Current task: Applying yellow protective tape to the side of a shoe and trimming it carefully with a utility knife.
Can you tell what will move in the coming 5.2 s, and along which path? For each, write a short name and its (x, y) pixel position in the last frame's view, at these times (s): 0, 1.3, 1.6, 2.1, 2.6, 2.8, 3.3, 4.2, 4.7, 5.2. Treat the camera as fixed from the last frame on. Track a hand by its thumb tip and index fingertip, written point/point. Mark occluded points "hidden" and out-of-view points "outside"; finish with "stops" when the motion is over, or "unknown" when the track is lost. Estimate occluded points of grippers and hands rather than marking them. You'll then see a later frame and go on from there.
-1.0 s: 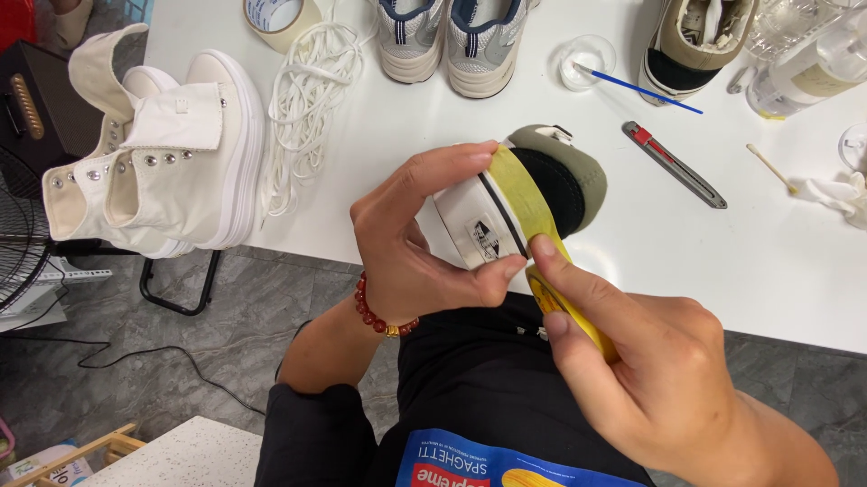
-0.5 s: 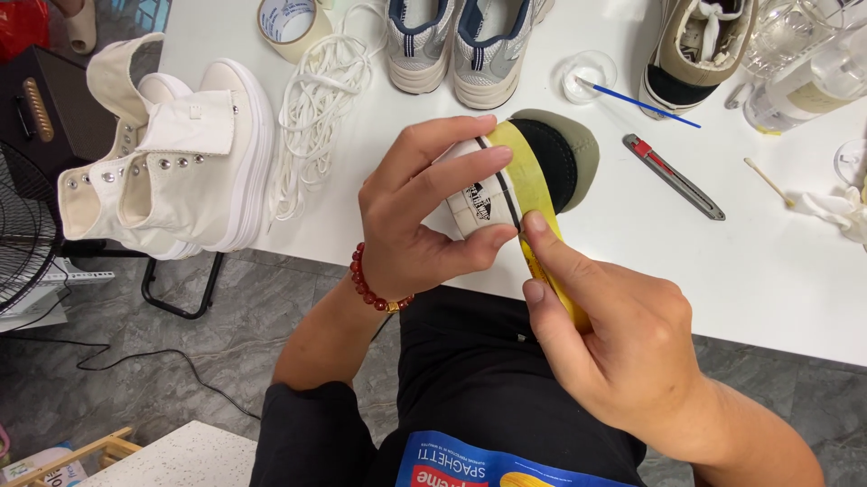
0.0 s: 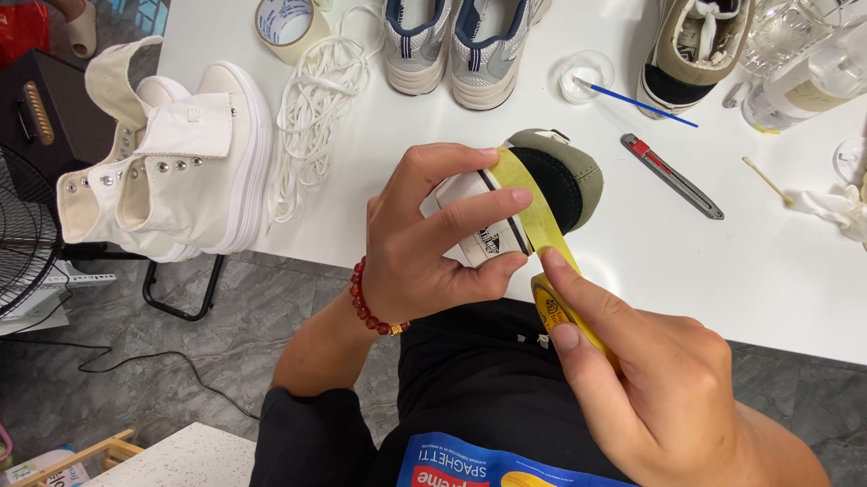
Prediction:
olive and black sneaker with white sole: (522, 198) (456, 162) (390, 227) (281, 333) (281, 348) (293, 356) (335, 369) (355, 342) (390, 335) (483, 324)
yellow tape roll: (566, 314) (494, 253) (441, 302) (360, 392) (363, 401) (378, 405) (397, 450) (419, 439) (453, 425) (497, 394)
left hand: (528, 254)/(521, 199) (478, 226)/(463, 181) (417, 273)/(398, 254) (327, 364)/(283, 357) (324, 378)/(281, 370) (332, 388)/(294, 373) (358, 405)/(330, 377) (382, 389)/(360, 351) (416, 380)/(396, 346) (496, 358)/(488, 327)
right hand: (566, 324)/(557, 254) (489, 260)/(473, 192) (443, 314)/(420, 257) (354, 394)/(320, 345) (355, 404)/(322, 353) (373, 417)/(342, 358) (432, 363)/(414, 298) (464, 333)/(459, 290) (493, 400)/(483, 326) (515, 382)/(509, 344)

